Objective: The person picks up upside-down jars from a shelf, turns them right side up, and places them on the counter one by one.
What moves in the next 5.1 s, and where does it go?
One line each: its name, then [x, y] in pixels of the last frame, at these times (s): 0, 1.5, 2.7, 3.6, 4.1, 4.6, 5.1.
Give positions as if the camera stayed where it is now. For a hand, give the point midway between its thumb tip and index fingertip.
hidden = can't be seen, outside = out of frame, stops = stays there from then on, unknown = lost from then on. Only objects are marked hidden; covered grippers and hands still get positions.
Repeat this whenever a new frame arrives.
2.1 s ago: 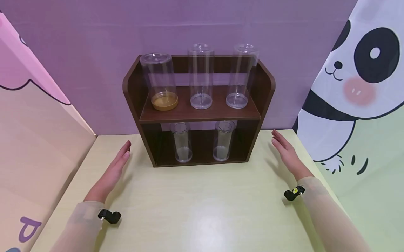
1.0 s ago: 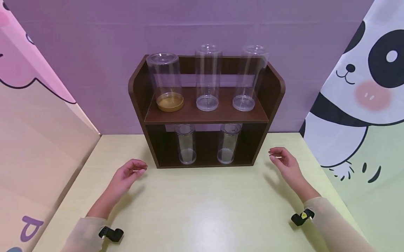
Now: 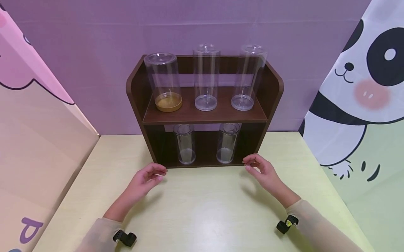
small clear jar with clear lid: [185, 144] [185, 144] [186, 144] [193, 167] [207, 175] stops
left hand: [160, 173] [176, 153] [180, 151] [188, 175] [199, 181] stops
right hand: [238, 163] [227, 167] [225, 171] [222, 164] [203, 161] [201, 162] [205, 159]

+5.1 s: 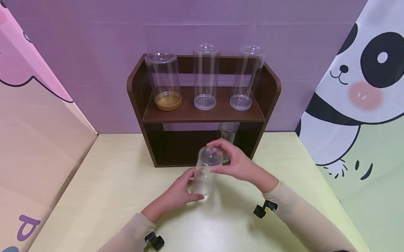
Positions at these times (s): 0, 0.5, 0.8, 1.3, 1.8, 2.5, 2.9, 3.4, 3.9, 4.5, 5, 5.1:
small clear jar with clear lid: [206, 172] [202, 166] [201, 168] [200, 164] [197, 167] [201, 170] [199, 168] [183, 167] [162, 165] [156, 162] stops
left hand: [198, 181] [179, 173] [175, 169] [171, 162] [179, 152] [198, 154] [195, 152] [179, 150] [157, 149] [150, 147] stops
right hand: [203, 157] [216, 159] [218, 165] [216, 169] [206, 177] [195, 183] [194, 183] [200, 178] [209, 175] [210, 177] stops

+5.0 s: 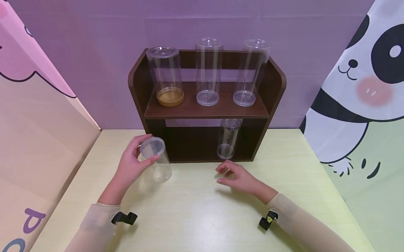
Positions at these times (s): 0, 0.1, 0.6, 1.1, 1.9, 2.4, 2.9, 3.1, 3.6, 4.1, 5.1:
small clear jar with clear lid: [228, 139] [228, 139] [228, 139] [228, 139] [228, 139] [228, 139] [228, 139] [228, 139] [228, 138] [227, 142] [219, 169]
left hand: [152, 146] [152, 145] [152, 145] [140, 136] [141, 119] stops
right hand: [211, 176] [211, 176] [210, 177] [210, 178] [212, 178] [218, 168] [226, 151] [225, 147] [221, 145] [220, 150] [212, 176]

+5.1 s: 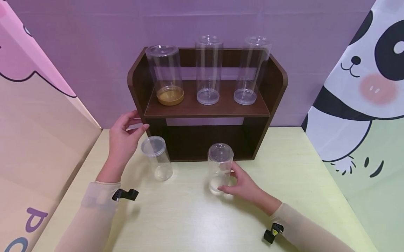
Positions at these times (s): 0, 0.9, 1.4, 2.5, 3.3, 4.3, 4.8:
left hand: [142, 118] [186, 142] [208, 156] [188, 166] [188, 169] [191, 172] [201, 178]
right hand: [213, 175] [208, 175] [206, 175] [221, 166] [226, 164] [231, 155] [221, 151]

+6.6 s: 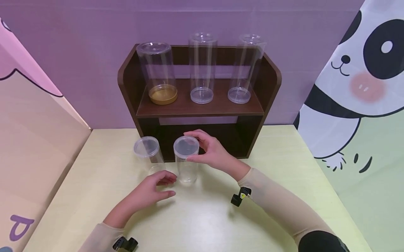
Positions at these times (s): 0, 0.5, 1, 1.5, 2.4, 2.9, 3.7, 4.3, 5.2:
small clear jar with clear lid: [187, 160] [177, 156] [175, 157] [176, 156] [179, 155] stops
left hand: [172, 184] [173, 188] [173, 189] [173, 189] [175, 189] [175, 189] [175, 189] [178, 186] [158, 98]
right hand: [181, 146] [170, 143] [169, 144] [169, 145] [222, 146] [246, 139] [248, 130] stops

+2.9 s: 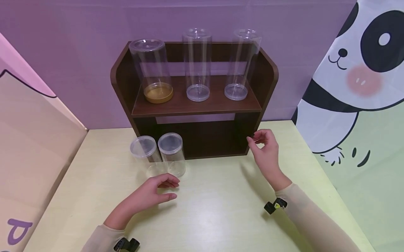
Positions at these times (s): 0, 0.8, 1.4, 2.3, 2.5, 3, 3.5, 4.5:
wide clear jar with gold lid: [153, 71] [153, 71] [153, 71] [153, 71] [153, 71] [153, 71] [155, 71] [168, 93]
left hand: [173, 188] [173, 188] [176, 186] [153, 96] [150, 88] [149, 77] [149, 75] [159, 99]
right hand: [244, 136] [246, 127] stops

